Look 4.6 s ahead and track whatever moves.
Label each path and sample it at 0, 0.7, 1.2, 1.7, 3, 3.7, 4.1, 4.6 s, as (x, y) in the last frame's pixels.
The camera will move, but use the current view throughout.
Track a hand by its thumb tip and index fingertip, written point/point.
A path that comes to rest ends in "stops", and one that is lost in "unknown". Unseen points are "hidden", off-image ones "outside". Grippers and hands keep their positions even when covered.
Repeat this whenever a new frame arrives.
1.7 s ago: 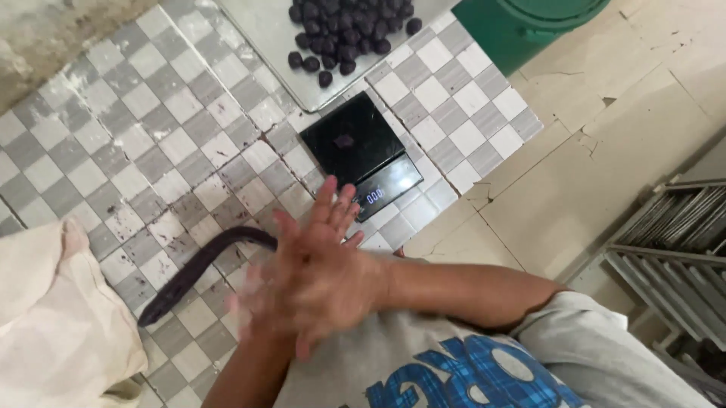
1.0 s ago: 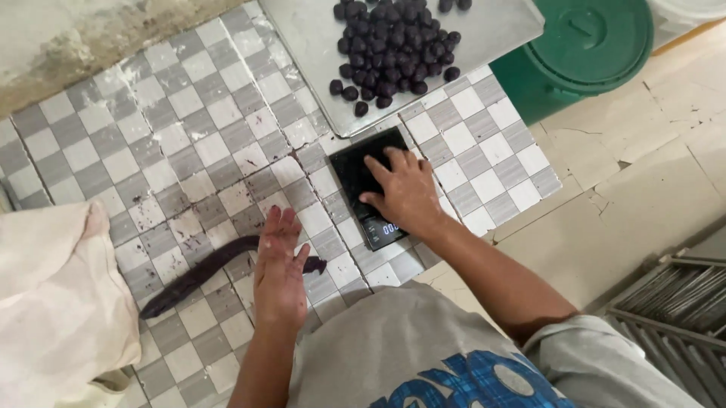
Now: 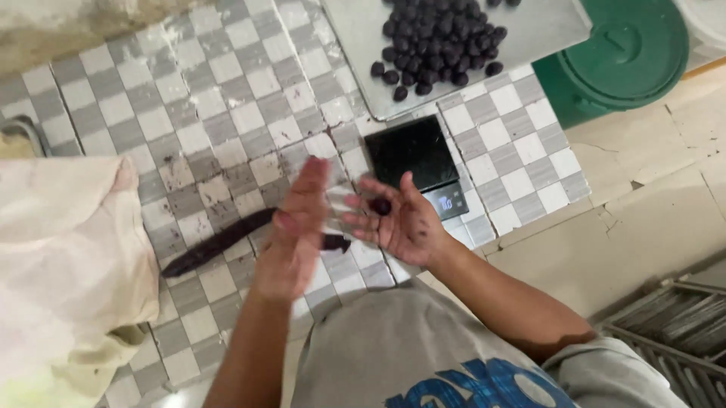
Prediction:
long purple dough rope: (236, 232) (236, 227) (229, 235) (239, 232) (242, 233) (268, 226) (262, 230) (254, 228)
small purple dough piece: hidden hidden (356, 217) (399, 164) (399, 164) (399, 164) hidden hidden
small purple dough piece: hidden hidden hidden hidden hidden hidden (402, 144) (400, 171)
left hand: (305, 218)/(325, 161) (335, 242)/(323, 231) (309, 236)/(296, 229) (326, 264)/(322, 223) (327, 241)/(325, 238) (354, 237)/(342, 241) (347, 229)/(342, 219) (328, 230)/(325, 223)
right hand: (411, 171)/(369, 171) (321, 238)/(320, 227) (342, 226)/(338, 216) (366, 218)/(363, 190) (415, 171)/(419, 153) (346, 244)/(345, 232) (405, 166)/(408, 135) (432, 150)/(430, 135)

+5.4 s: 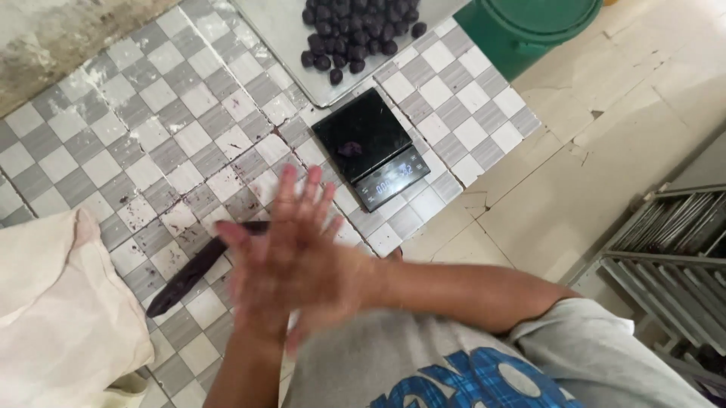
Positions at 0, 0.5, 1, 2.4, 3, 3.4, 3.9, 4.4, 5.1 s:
long purple dough rope: (209, 254) (209, 254) (209, 254) (209, 254) (191, 251) (196, 256) (206, 255) (212, 252) (240, 224)
small purple dough piece: (351, 148) (351, 148) (351, 148) (336, 201) hidden hidden hidden hidden hidden
small purple dough piece: hidden hidden hidden hidden hidden (345, 132) (365, 105) stops
left hand: (231, 218)/(286, 197) (260, 244)/(267, 205) (220, 225)/(229, 192) (289, 229)/(263, 181) (279, 231)/(274, 221) (288, 239)/(272, 216) (275, 238)/(267, 234) (288, 232)/(278, 229) (340, 210)/(328, 220)
right hand: (243, 294)/(232, 286) (310, 270)/(262, 216) (347, 70)/(358, 30) (360, 145)/(321, 164) (272, 238)/(267, 220) (340, 144)/(331, 122) (262, 240)/(265, 226) (341, 129)/(330, 94) (335, 215)/(331, 210)

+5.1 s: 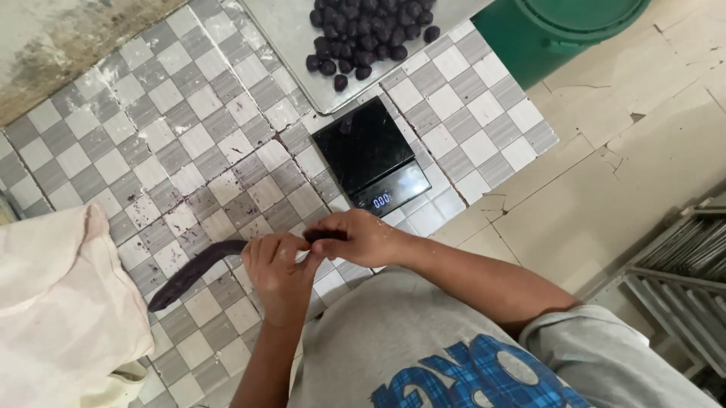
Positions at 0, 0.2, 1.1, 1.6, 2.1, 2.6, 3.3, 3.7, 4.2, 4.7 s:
long purple dough rope: (213, 253) (205, 259) (188, 269) (206, 264) (194, 272) (194, 272) (197, 269) (197, 265) (170, 282) (187, 275)
small purple dough piece: (326, 236) (332, 182) (334, 152) (334, 152) (334, 152) (334, 152) (334, 152) hidden hidden hidden
small purple dough piece: hidden hidden hidden hidden hidden hidden hidden hidden (282, 240) (320, 194)
left hand: (320, 237)/(307, 247) (315, 247)/(288, 239) (280, 258)/(262, 239) (282, 264)/(271, 247) (257, 297)/(229, 246) (226, 236)/(281, 223) (274, 267)/(261, 242) (276, 258)/(270, 249) (262, 260)/(252, 255) (266, 253)/(259, 243)
right hand: (312, 245)/(310, 238) (333, 201)/(328, 187) (263, 245)/(255, 239) (348, 165)/(346, 129) (277, 238)/(277, 215) (252, 324)/(242, 276) (353, 55)/(381, 6) (329, 166)/(325, 160) (262, 250)/(256, 241) (298, 192)/(287, 178)

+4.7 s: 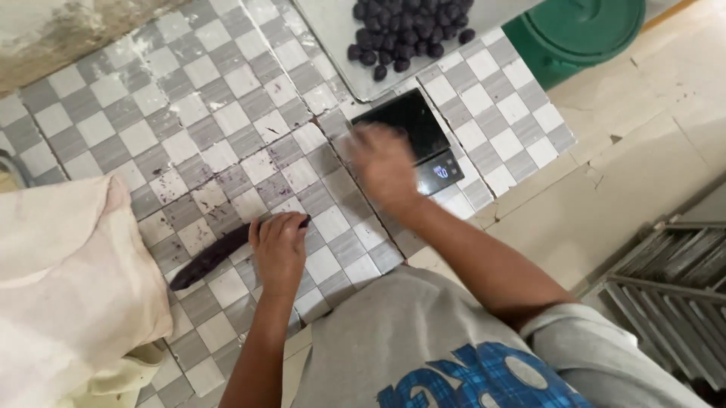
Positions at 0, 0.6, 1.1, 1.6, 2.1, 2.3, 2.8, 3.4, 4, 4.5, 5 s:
long purple dough rope: (233, 241) (245, 237) (250, 236) (250, 236) (250, 236) (245, 254) (217, 262) (207, 280) (224, 262) (232, 258) (235, 261)
small purple dough piece: (362, 172) (411, 121) (411, 121) (411, 121) (373, 152) (356, 165) (309, 204) (324, 212) hidden hidden hidden
small purple dough piece: hidden hidden hidden hidden hidden hidden hidden hidden (383, 185) (404, 142) (404, 142)
left hand: (306, 228)/(300, 217) (312, 231)/(302, 221) (321, 220)/(306, 196) (340, 175)/(393, 148) (344, 188)/(329, 166) (316, 233)/(315, 233) (316, 246)/(295, 230) (282, 282)/(242, 253) (296, 264)/(290, 242) (304, 252)/(281, 241) (323, 247)/(308, 235)
right hand: (351, 164)/(341, 149) (336, 184)/(328, 179) (387, 163)/(392, 140) (383, 278)/(359, 224) (418, 132)/(414, 108) (417, 135)/(406, 126) (314, 197)/(304, 197) (317, 198)/(316, 214) (376, 204)/(373, 176) (291, 251)/(287, 244) (397, 138)/(410, 103)

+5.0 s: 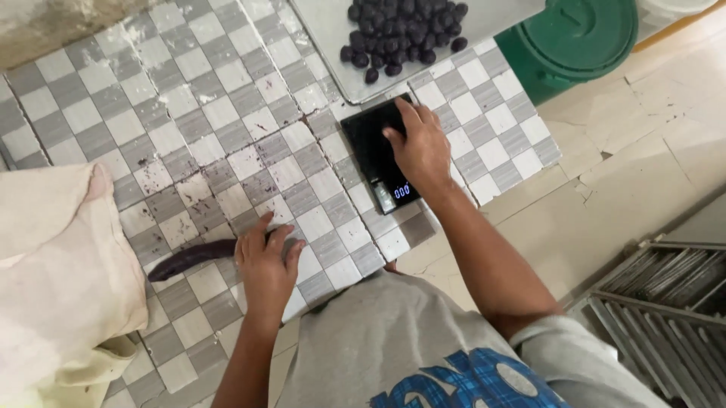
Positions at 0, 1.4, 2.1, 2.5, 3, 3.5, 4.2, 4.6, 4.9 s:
small purple dough piece: hidden hidden hidden hidden (394, 121) (394, 121) (394, 121) (394, 121) (373, 134)
left hand: (304, 240)/(289, 227) (350, 173)/(332, 148) (358, 204)/(352, 206) (276, 242)/(264, 230) (266, 245)/(263, 244) (294, 243)/(281, 232) (358, 205)/(356, 210) (313, 212)/(309, 211) (315, 224)/(299, 216)
right hand: (382, 135)/(397, 101) (439, 29)/outside (347, 214)/(349, 199) (360, 177)/(362, 142) (266, 247)/(266, 238) (386, 146)/(383, 113) (350, 215)/(340, 189) (380, 160)/(381, 140) (366, 143)/(365, 134)

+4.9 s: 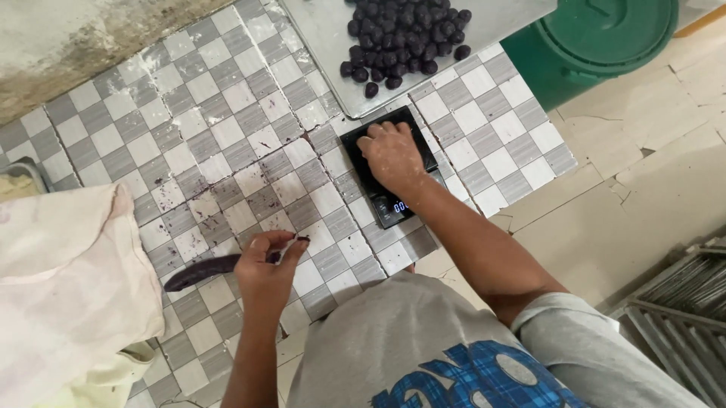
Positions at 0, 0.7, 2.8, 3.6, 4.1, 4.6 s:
small purple dough piece: (361, 156) (310, 188) hidden (272, 253) (354, 226) hidden
left hand: (305, 246)/(289, 239) (312, 196)/(303, 177) (251, 266)/(261, 197) (240, 245)/(263, 227) (305, 237)/(309, 195) (284, 230)/(282, 200)
right hand: (363, 160)/(361, 151) (381, 160)/(379, 130) (328, 203)/(292, 207) (353, 170)/(358, 155) (365, 197)/(340, 208) (366, 149)/(369, 118)

